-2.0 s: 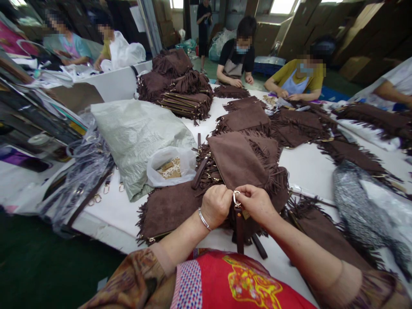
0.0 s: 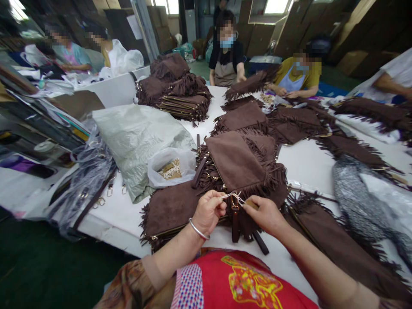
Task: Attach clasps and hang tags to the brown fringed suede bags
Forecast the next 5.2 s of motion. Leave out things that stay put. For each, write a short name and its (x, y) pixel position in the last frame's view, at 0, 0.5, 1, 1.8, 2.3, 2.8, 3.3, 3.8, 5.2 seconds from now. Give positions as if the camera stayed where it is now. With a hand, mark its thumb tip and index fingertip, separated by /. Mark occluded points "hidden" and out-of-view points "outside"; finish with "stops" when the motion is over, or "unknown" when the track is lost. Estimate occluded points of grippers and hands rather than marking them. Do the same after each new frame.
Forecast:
brown fringed suede bag: (238, 160) (238, 160) (238, 160) (238, 163) (276, 184) outside stops
brown fringed suede bag: hidden hidden hidden hidden (264, 216) (263, 200) (256, 190) (257, 164) (248, 152)
kraft hang tag with white string: (250, 206) (246, 210) (240, 204) (261, 262) hidden hidden hidden hidden hidden
left hand: (225, 199)/(221, 199) (229, 205)/(229, 206) (251, 216)/(246, 209) (271, 284)/(265, 289) (233, 238)/(233, 234) (245, 201)/(238, 195) (247, 179)/(241, 178) (217, 190)/(218, 185) (211, 215)/(210, 207)
right hand: (243, 204)/(245, 208) (243, 201)/(240, 205) (247, 204)/(241, 217) (252, 185)/(249, 191) unknown

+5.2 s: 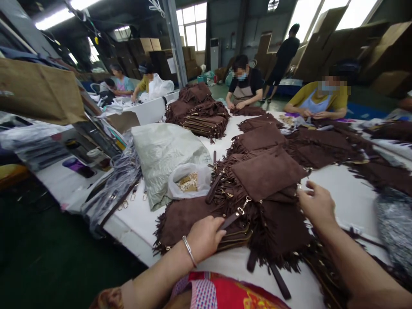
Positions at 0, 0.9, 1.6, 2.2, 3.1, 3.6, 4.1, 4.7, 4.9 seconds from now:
kraft hang tag with white string: hidden (197, 179) (193, 179) (260, 235) (261, 198) (260, 199) (266, 206) (275, 215) (275, 215)
left hand: (226, 234)/(226, 226) (199, 180)/(198, 181) (193, 174)/(194, 175) (259, 234)/(258, 237) (246, 205)/(249, 208) (249, 200)/(249, 204) (265, 181)/(264, 192) (256, 197)/(257, 197) (255, 194)/(257, 195)
right hand: (298, 190)/(301, 185) (257, 228)/(254, 223) (248, 221)/(241, 218) (262, 236)/(254, 238) (261, 195)/(258, 200) (257, 196)/(254, 200) (262, 189)/(263, 196) (261, 183)/(263, 196) (262, 185)/(262, 196)

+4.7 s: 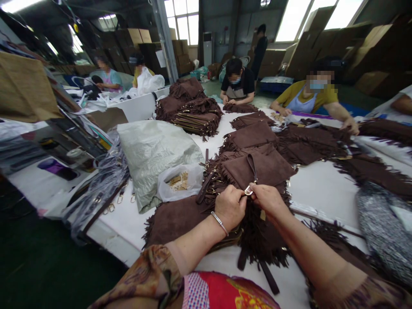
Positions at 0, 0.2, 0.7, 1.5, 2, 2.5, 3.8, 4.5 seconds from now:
kraft hang tag with white string: (263, 215) (263, 215) (263, 216) (262, 217) (262, 216) (255, 207) (244, 222) (252, 221)
left hand: (244, 197)/(245, 197) (243, 194)/(245, 195) (244, 198)/(244, 197) (240, 197)/(243, 198) (233, 203)/(235, 204) (241, 202)/(238, 203) (242, 216)/(239, 221) (239, 212)/(239, 221)
right hand: (249, 183)/(251, 195) (250, 185)/(250, 196) (250, 184)/(253, 198) (249, 187)/(249, 194) (246, 190)/(250, 200) (250, 199)/(248, 198) (239, 214)/(236, 215) (249, 215)/(245, 212)

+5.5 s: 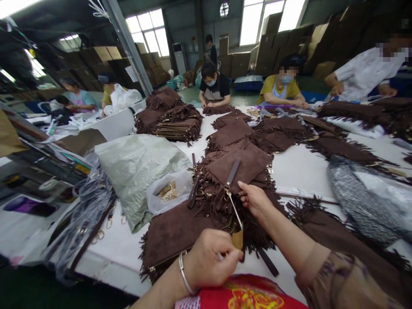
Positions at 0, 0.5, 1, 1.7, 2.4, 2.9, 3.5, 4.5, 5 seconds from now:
brown fringed suede bag: (238, 166) (278, 192) (334, 230) (329, 235) stops
brown fringed suede bag: hidden (235, 165) (235, 164) (231, 170) (233, 175) stops
kraft hang tag with white string: hidden hidden hidden hidden hidden hidden (176, 188) (242, 288) (227, 237)
left hand: (240, 255)/(238, 272) (217, 219)/(222, 218) (198, 177)/(200, 174) (202, 199)/(202, 198) (202, 227)/(203, 227) (173, 190)/(172, 190) (176, 193)/(178, 191) (242, 300)/(249, 283) (221, 234)/(221, 239)

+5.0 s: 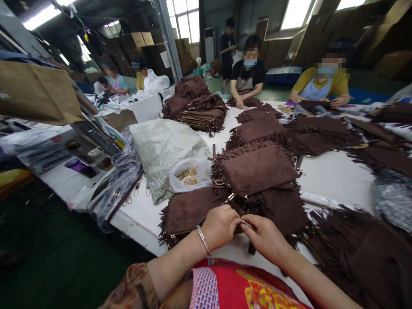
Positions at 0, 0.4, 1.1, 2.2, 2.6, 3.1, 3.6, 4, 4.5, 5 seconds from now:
kraft hang tag with white string: (246, 224) (255, 210) (252, 205) hidden hidden (237, 201) (240, 225) (234, 219) (234, 215) (231, 208)
left hand: (241, 220)/(240, 225) (234, 199)/(231, 199) (232, 196)/(233, 199) (228, 198)/(229, 195) (228, 199)/(230, 196) (227, 199)/(227, 199) (222, 202)/(222, 205) (232, 213)/(228, 219) (226, 206)/(224, 212) (235, 218)/(239, 219)
right hand: (243, 224)/(238, 226) (251, 209)/(248, 212) (249, 203)/(247, 205) (234, 194)/(237, 200) (233, 195)/(234, 199) (235, 198)/(232, 198) (233, 215)/(231, 214) (229, 211)/(228, 216) (232, 212)/(232, 217) (239, 212)/(232, 204)

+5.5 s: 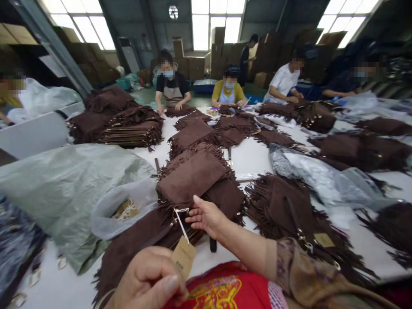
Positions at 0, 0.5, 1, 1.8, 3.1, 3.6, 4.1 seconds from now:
brown fringed suede bag: (192, 179) (277, 188) (277, 198) stops
brown fringed suede bag: hidden (201, 165) (191, 161) (188, 161) (183, 188) (189, 182) (186, 179)
left hand: (179, 282)/(181, 308) (217, 281)/(221, 271) (173, 186)/(173, 187) (182, 186)/(182, 190) (177, 250)/(179, 245) (129, 206)/(129, 205) unknown
right hand: (195, 197)/(192, 208) (297, 184)/(294, 182) (252, 192)/(251, 188) (192, 164)/(194, 165) (189, 217)/(195, 225) (196, 219)/(198, 225) (195, 214)/(199, 222)

